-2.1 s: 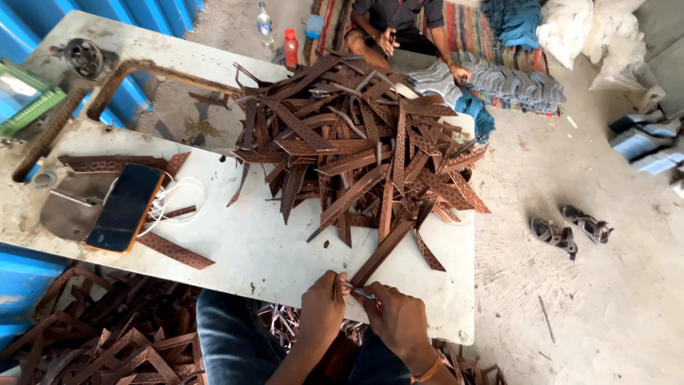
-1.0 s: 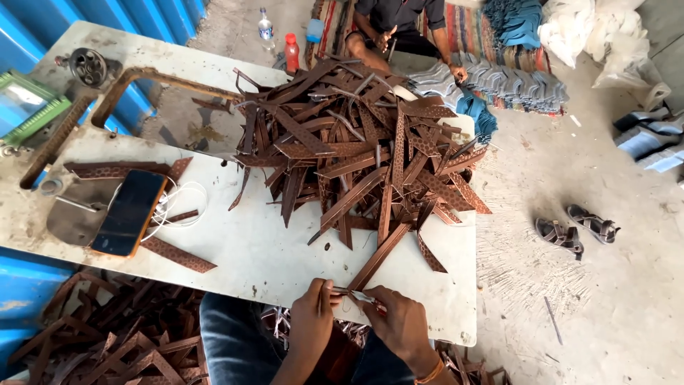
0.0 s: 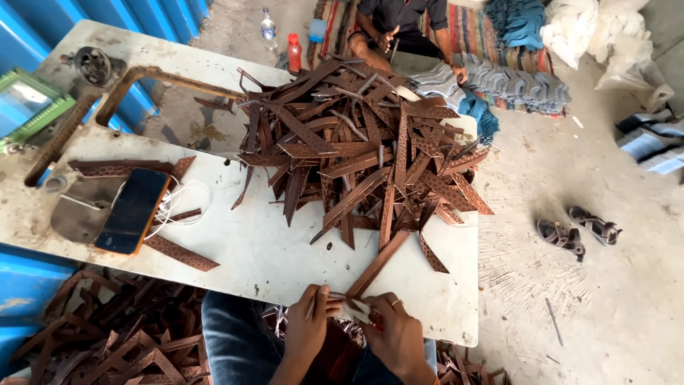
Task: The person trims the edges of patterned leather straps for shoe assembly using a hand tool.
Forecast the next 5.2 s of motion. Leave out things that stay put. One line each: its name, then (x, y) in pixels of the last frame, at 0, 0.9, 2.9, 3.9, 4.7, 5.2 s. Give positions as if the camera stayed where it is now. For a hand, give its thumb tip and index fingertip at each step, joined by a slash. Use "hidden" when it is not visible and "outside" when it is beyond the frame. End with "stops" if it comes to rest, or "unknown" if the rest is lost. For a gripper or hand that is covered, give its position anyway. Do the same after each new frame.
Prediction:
red-handled metal snips: (361, 308) hidden hidden hidden (399, 301) (387, 301)
brown Y-shaped leather strap: (349, 298) (344, 340) hidden hidden hidden hidden
brown Y-shaped leather strap: (387, 176) (387, 176) (415, 215) (368, 293) (348, 290) (347, 288)
left hand: (322, 289)/(331, 297) (310, 345)/(320, 357) (333, 333)/(326, 319) (363, 300)/(368, 288) (362, 298)/(357, 289) (351, 292)/(356, 281)
right hand: (360, 319)/(372, 298) (352, 371)/(346, 354) (438, 263)/(442, 250) (383, 314)/(375, 305) (388, 297)/(398, 290) (381, 296)/(377, 284)

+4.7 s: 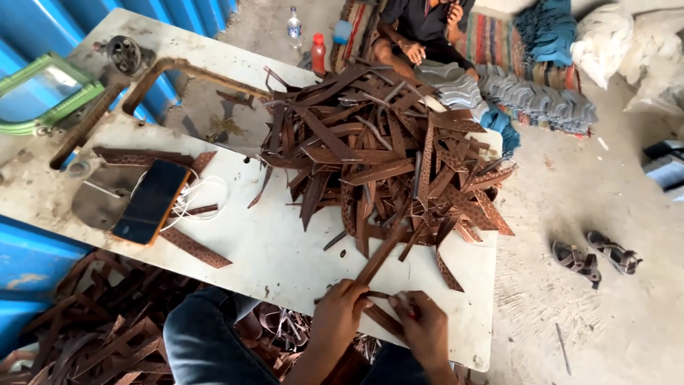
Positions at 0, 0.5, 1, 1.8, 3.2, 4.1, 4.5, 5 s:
red-handled metal snips: (406, 307) (394, 306) (391, 305) (377, 297) (373, 293) stops
left hand: (369, 301)/(364, 292) (358, 295)/(364, 284) (361, 296)/(362, 285) (357, 291)/(358, 285) (356, 288)/(358, 285) (356, 289)/(357, 285) (358, 305)/(361, 293) (350, 292)/(354, 289)
right hand: (395, 302)/(406, 296) (389, 301)/(385, 288) (386, 307)/(392, 302) (381, 303)/(383, 291) stops

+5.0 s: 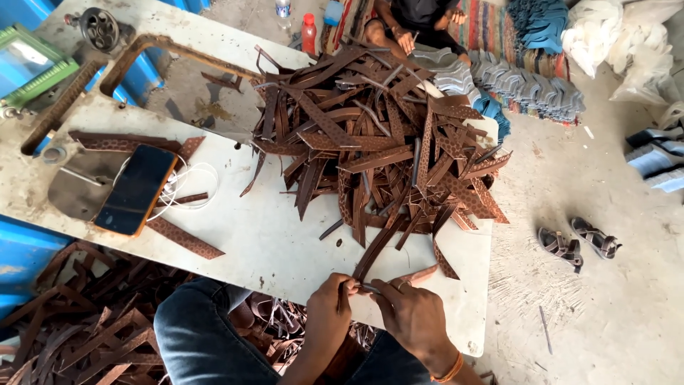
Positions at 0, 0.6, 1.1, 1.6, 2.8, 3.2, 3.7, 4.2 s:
right hand: (375, 296)/(376, 284) (373, 296)/(372, 287) (374, 293)/(374, 283) (373, 300)/(371, 288) (370, 298)/(369, 285) (373, 297)/(371, 297) (370, 298)/(371, 301) (371, 304)/(369, 293)

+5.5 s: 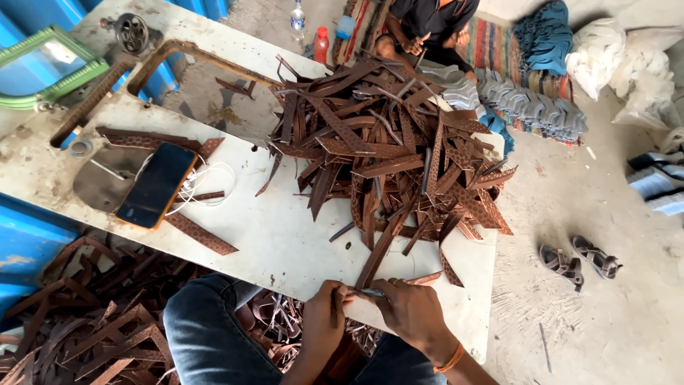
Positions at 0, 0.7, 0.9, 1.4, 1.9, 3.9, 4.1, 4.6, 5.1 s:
red-handled metal snips: (371, 293) (368, 296) (369, 296) (364, 297) (364, 297) hidden (423, 363) (390, 322) (380, 277)
brown Y-shaped leather strap: (436, 159) (436, 159) (436, 159) (436, 159) (436, 159) (396, 315) (375, 344) (360, 288) (359, 286)
left hand: (343, 286)/(344, 291) (343, 288)/(346, 292) (344, 288)/(345, 292) (339, 301)/(339, 294) (330, 288)/(334, 293) (313, 350)/(310, 330) (362, 343)/(353, 323) (360, 298)/(359, 310) (357, 294)/(353, 289)
right hand: (374, 300)/(372, 291) (367, 300)/(371, 288) (366, 299)/(369, 290) (361, 302)/(363, 290) (362, 302)/(362, 293) (422, 347)/(417, 336) (427, 368)/(415, 349) (395, 326)/(388, 299) (372, 277)/(381, 280)

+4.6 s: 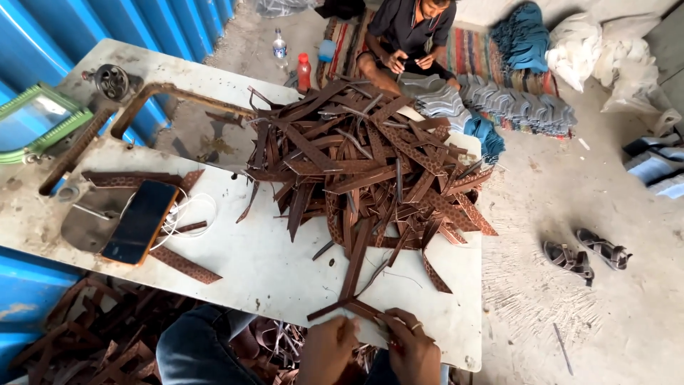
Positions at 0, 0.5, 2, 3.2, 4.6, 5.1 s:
red-handled metal snips: (387, 335) (374, 290) (386, 314) (364, 306) stops
left hand: (355, 313)/(356, 325) (351, 309)/(348, 305) (348, 300)/(348, 302) stops
right hand: (392, 339)/(382, 311) (366, 291)/(376, 293) (373, 316)/(376, 296) (368, 311)/(366, 302) (371, 309)/(371, 297) (369, 306)/(368, 299)

